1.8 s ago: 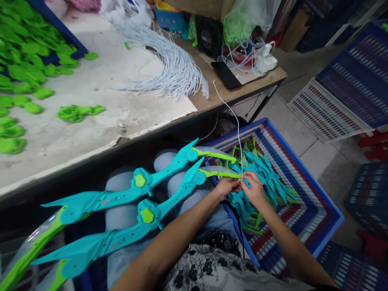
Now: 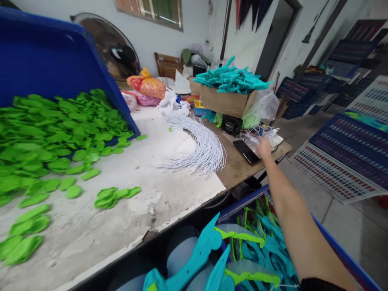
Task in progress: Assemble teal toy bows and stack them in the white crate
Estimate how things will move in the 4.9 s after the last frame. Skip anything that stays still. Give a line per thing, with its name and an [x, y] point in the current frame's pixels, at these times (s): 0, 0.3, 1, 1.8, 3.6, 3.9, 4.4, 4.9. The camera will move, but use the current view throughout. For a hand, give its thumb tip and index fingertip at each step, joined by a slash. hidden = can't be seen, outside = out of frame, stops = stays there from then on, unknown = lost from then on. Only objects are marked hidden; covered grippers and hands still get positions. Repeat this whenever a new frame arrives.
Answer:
teal and green toy bow: [217, 276] [217, 276] outside outside stops
teal and green toy bow: [155, 285] [155, 285] [155, 285] outside [157, 276] [155, 286] [166, 278] [171, 271]
white bow string: hidden [224, 152] [230, 157] [258, 182] outside outside hidden hidden
right hand: [258, 142]/[258, 137] [231, 155]/[230, 153] [241, 175]/[241, 174] [280, 254]/[278, 255] [255, 234]/[254, 219] outside outside outside

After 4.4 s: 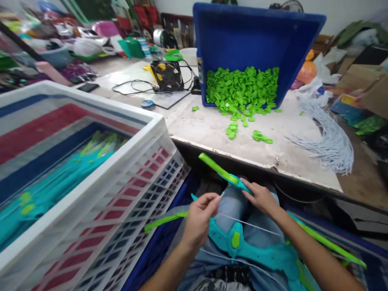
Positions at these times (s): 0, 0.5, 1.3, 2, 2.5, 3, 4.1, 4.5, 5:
teal and green toy bow: [255, 196] [258, 196] [276, 217] [225, 181] [233, 180] [237, 183] [274, 209] [276, 211] [277, 214]
white bow string: [242, 262] [242, 262] [242, 262] [242, 262] [242, 262] [242, 262] [242, 262] [242, 262] [226, 257]
white bow string: [249, 224] [241, 203] [243, 223] [203, 188] [197, 169] [198, 171] [208, 174] [256, 231] [265, 249]
left hand: [221, 197]/[220, 200] [210, 162]/[211, 165] [203, 173]/[203, 171] [199, 179]/[202, 175] [202, 168]/[200, 169] [199, 166]/[198, 167] [207, 172]/[207, 173] [206, 182]/[210, 183] [186, 246]/[188, 247]
right hand: [244, 192]/[240, 178] [246, 194]/[241, 183] [240, 191]/[236, 179] [203, 163]/[207, 167] [199, 179]/[199, 179] [205, 170]/[203, 170] [209, 170]/[206, 173] [209, 179]/[206, 183] [207, 183]/[205, 184]

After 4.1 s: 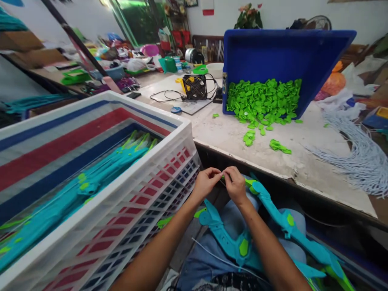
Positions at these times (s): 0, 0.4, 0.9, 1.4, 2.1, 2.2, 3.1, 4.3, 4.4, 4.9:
teal and green toy bow: [244, 247] [244, 247] [244, 247] [249, 243] [247, 250] [247, 250] [249, 277] [243, 273] [243, 273] [246, 271]
teal and green toy bow: [289, 221] [291, 225] [294, 228] stops
white bow string: [233, 265] [233, 265] [228, 264] [215, 269] outside outside outside [175, 281] [176, 279] [196, 253]
white bow string: [223, 176] [269, 241] [277, 262] [220, 205] stops
left hand: [223, 174]/[222, 175] [220, 184]/[224, 185] [197, 243]/[198, 246] [191, 240]/[188, 246] [168, 220]/[173, 217] [169, 217]/[175, 214] [174, 211]/[174, 208] [179, 200]/[180, 197] [180, 198]/[181, 196] [186, 185]/[194, 187]
right hand: [225, 172]/[221, 175] [224, 182]/[221, 185] [221, 185]/[219, 186] [196, 215]/[190, 204] [202, 232]/[198, 210] [202, 232]/[198, 210] [198, 228]/[195, 210] [179, 197]/[181, 199] [178, 197]/[181, 201] [204, 161]/[204, 165]

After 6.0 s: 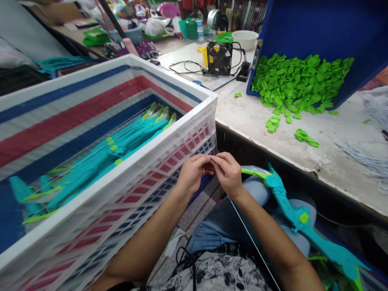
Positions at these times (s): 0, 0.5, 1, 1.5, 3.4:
teal and green toy bow: [252, 238] [268, 249] [257, 242] [266, 251] [88, 129]
teal and green toy bow: [303, 218] [303, 218] [303, 218] [302, 218] [75, 123]
white bow string: [250, 236] [247, 240] [238, 243] [239, 266] hidden
white bow string: [236, 185] [236, 185] [236, 185] [266, 220] hidden
left hand: [212, 158]/[212, 160] [216, 163]/[214, 164] [216, 176]/[215, 175] [251, 239]/[261, 241] [78, 141]/[74, 135]
right hand: [214, 161]/[207, 158] [218, 162]/[216, 168] [217, 171]/[216, 174] [291, 221]/[292, 210] [164, 129]/[157, 125]

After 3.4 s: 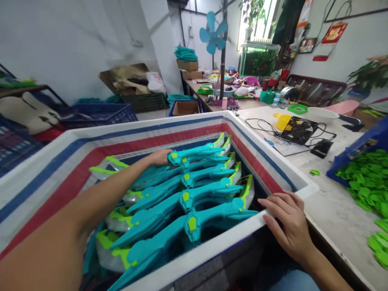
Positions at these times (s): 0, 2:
left hand: [176, 166]/[175, 158] [180, 159]/[182, 152]
right hand: [266, 211]/[258, 201] [214, 182]/[209, 170]

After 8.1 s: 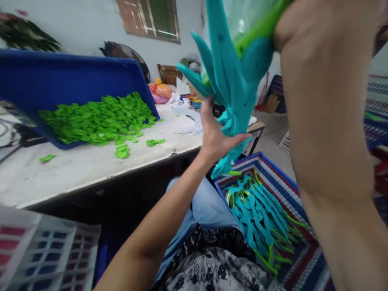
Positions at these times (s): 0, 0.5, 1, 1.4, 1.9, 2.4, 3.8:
bunch of teal toy bows: [233, 101] [204, 180] [192, 211] [193, 210] [193, 215] stops
teal and green toy bow: hidden hidden hidden [183, 193] [177, 183] [178, 183] [174, 173]
small green plastic cap: hidden hidden hidden hidden hidden [150, 148] [178, 173]

